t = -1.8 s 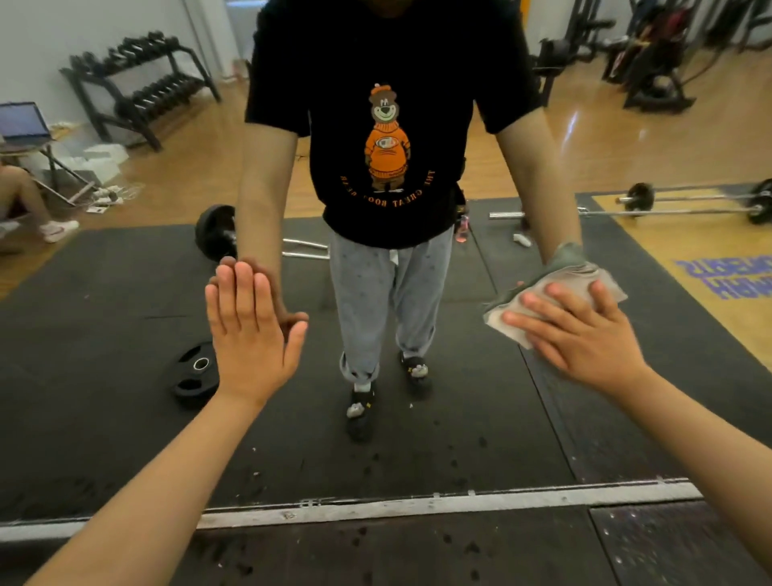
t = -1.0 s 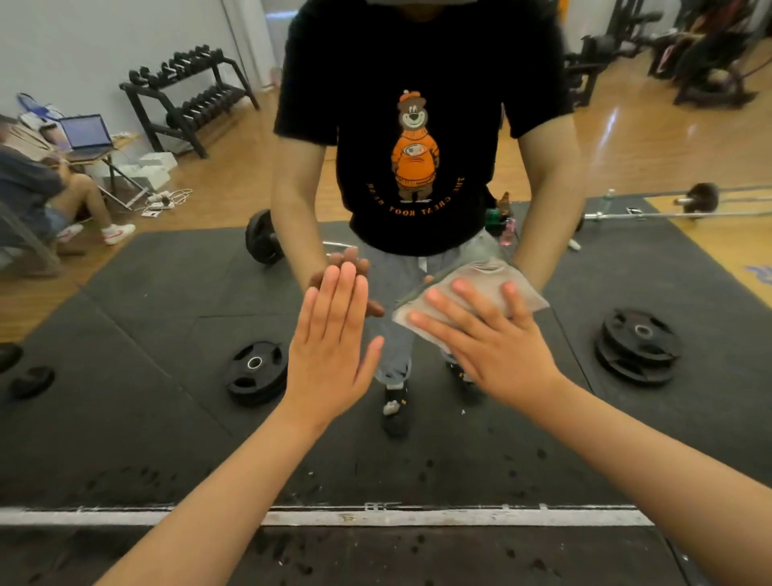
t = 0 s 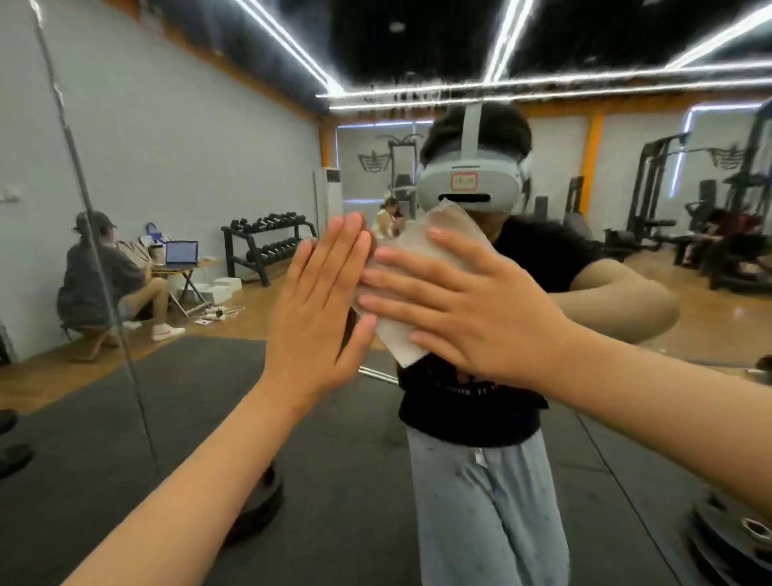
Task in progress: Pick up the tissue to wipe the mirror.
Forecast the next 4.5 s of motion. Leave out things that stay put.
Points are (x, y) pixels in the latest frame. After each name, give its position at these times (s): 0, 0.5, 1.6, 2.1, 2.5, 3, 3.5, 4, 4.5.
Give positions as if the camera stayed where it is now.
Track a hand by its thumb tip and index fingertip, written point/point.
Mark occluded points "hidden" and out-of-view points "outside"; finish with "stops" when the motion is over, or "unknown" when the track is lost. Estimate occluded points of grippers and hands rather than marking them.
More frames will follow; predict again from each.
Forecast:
folded white tissue: (432, 285) (441, 301) (393, 336) (704, 337) (608, 369) outside outside outside outside
left hand: (374, 294)/(354, 221) (355, 346)/(315, 271) (330, 350)/(303, 280) (398, 370)/(398, 304) (537, 371)/(543, 300) (546, 367)/(529, 294) (541, 372)/(529, 296) (516, 420)/(513, 350) (497, 445)/(500, 384)
right hand: (405, 317)/(364, 271) (402, 341)/(393, 272) (363, 377)/(341, 320) (630, 352)/(635, 280) (557, 389)/(554, 327) outside outside (716, 551)/(742, 496) (756, 351)/outside

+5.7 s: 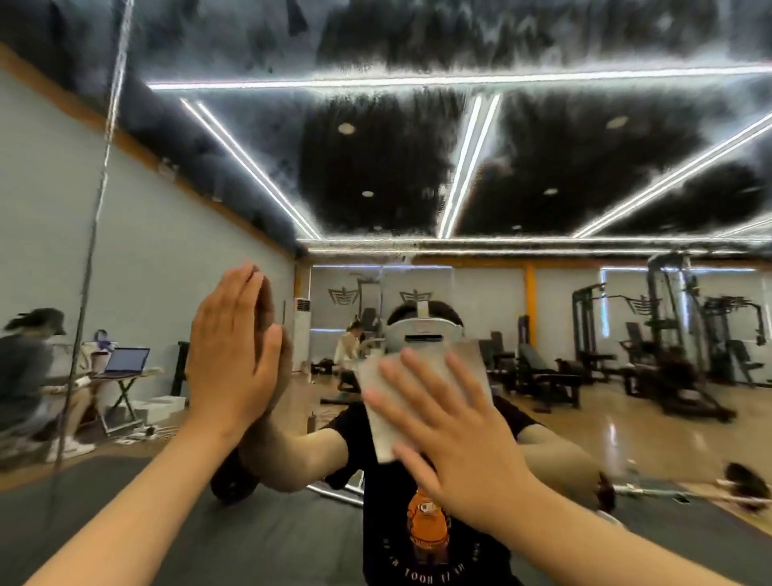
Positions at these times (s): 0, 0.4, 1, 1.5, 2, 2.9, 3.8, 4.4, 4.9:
folded white tissue: (426, 399) (424, 271) (329, 340) (531, 395) (692, 439) (630, 448) (512, 547) (435, 539) (443, 481)
left hand: (275, 319)/(252, 267) (278, 321)/(255, 269) (258, 317)/(253, 271) (265, 322)/(249, 272) (322, 455)/(308, 389) stops
right hand: (397, 441)/(375, 381) (397, 309)/(381, 260) (294, 379)/(285, 324) (492, 418)/(481, 361) (642, 447)/(653, 385) (578, 457)/(581, 395) (473, 576)/(455, 506) (396, 573)/(385, 507) (417, 515)/(392, 460)

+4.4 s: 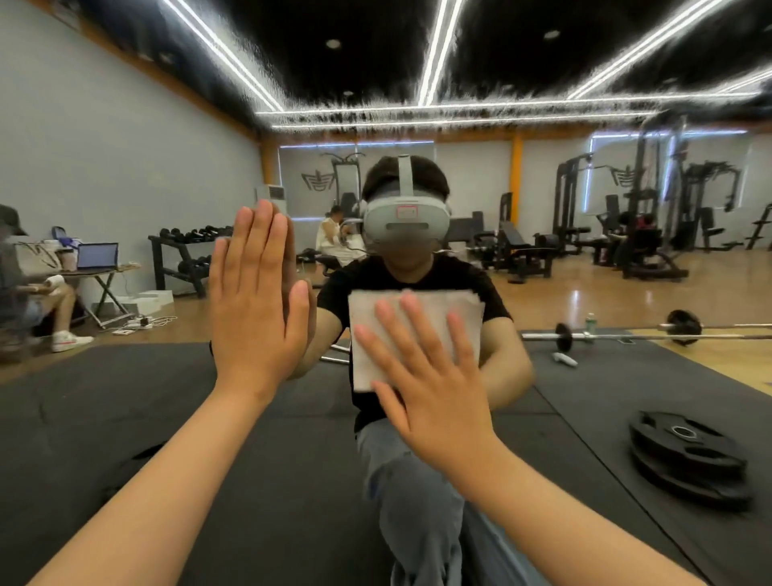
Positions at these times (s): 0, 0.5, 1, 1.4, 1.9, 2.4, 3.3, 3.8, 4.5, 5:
folded white tissue: (416, 341) (424, 288) (332, 385) (339, 191) (280, 347) (526, 417) (379, 446) (339, 564) (451, 508) (501, 482)
left hand: (294, 275)/(269, 211) (294, 274)/(272, 208) (212, 309)/(168, 252) (215, 309)/(171, 250) (223, 381)/(191, 321) (369, 453)/(344, 391) (270, 482)/(246, 425) (288, 481)/(238, 431) (304, 469)/(236, 432) (306, 470)/(232, 435)
right hand: (381, 371)/(367, 317) (399, 320)/(372, 274) (315, 424)/(282, 377) (309, 230)/(286, 172) (251, 391)/(220, 332) (499, 443)/(475, 402) (354, 471)/(337, 425) outside (432, 534)/(407, 495) (488, 502)/(459, 467)

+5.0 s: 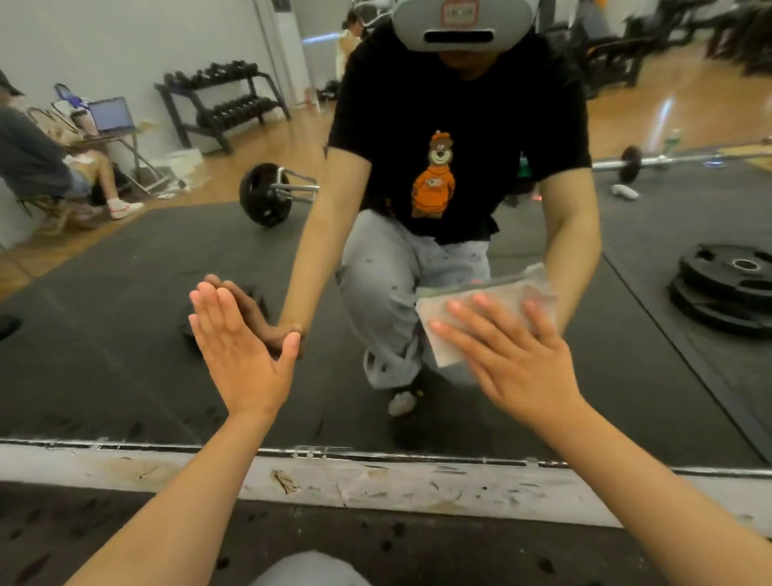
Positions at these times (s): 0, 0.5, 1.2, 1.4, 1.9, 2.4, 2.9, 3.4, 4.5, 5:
folded white tissue: (487, 323) (503, 412) (578, 406) (571, 427) (440, 389) (503, 448) (402, 369) (392, 412) (576, 450) (622, 442)
left hand: (287, 315)/(209, 285) (313, 319)/(278, 269) (312, 319)/(279, 275) (313, 320)/(279, 277) (314, 321)/(276, 277) (314, 321)/(277, 280) (317, 325)/(274, 278) (285, 366)/(274, 330) (478, 328)/(527, 287) (560, 278)/(611, 218)
right hand: (473, 341)/(441, 309) (502, 430)/(470, 405) (554, 407)/(600, 388) (551, 423)/(600, 414) (414, 381)/(456, 362) (479, 466)/(472, 430) (390, 386)/(359, 364) (389, 429)/(355, 409) (579, 466)/(537, 442) (605, 452)/(580, 420)

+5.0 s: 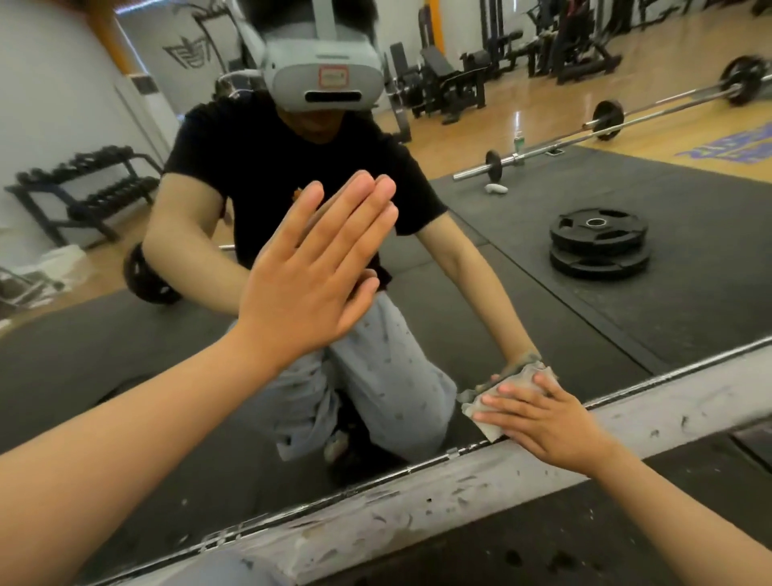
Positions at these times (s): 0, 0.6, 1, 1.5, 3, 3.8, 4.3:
folded white tissue: (513, 402) (456, 128) outside hidden hidden hidden hidden
left hand: (372, 259)/(384, 189) (357, 199)/(372, 109) outside unknown
right hand: (503, 417)/(472, 394) (428, 173)/(393, 118) outside unknown

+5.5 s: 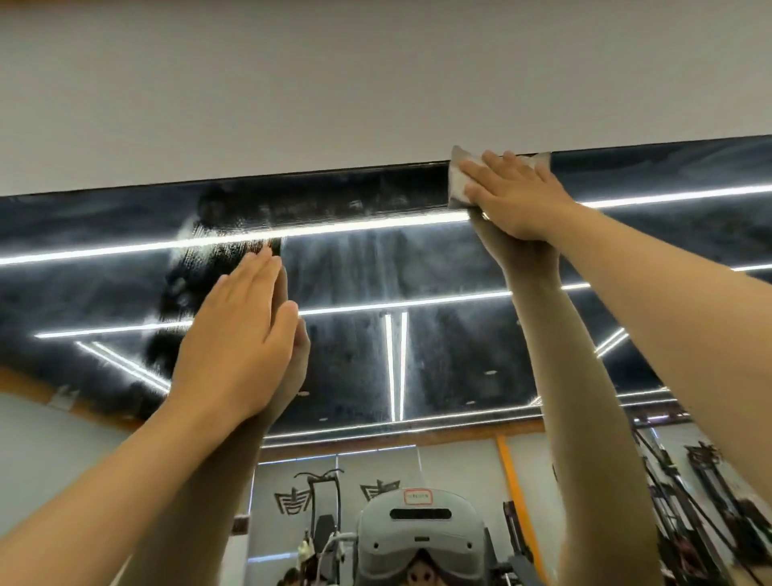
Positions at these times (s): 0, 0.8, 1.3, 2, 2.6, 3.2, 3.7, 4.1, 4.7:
folded white tissue: (498, 180) (250, 245) (433, 232) (261, 304) (460, 307) (455, 352) (286, 465) (499, 446) outside
left hand: (288, 300)/(278, 247) (191, 338)/(186, 281) (203, 343)/(189, 286) (196, 331)/(185, 287) (207, 342)/(185, 292) (212, 348)/(188, 292) (173, 387)/(181, 323) (179, 540)/(161, 438) outside
right hand: (472, 185)/(463, 158) (206, 261)/(205, 220) (401, 239)/(397, 205) (219, 334)/(212, 281) (419, 322)/(427, 271) (418, 381)/(416, 318) (224, 515)/(237, 424) (467, 483)/(454, 402) outside

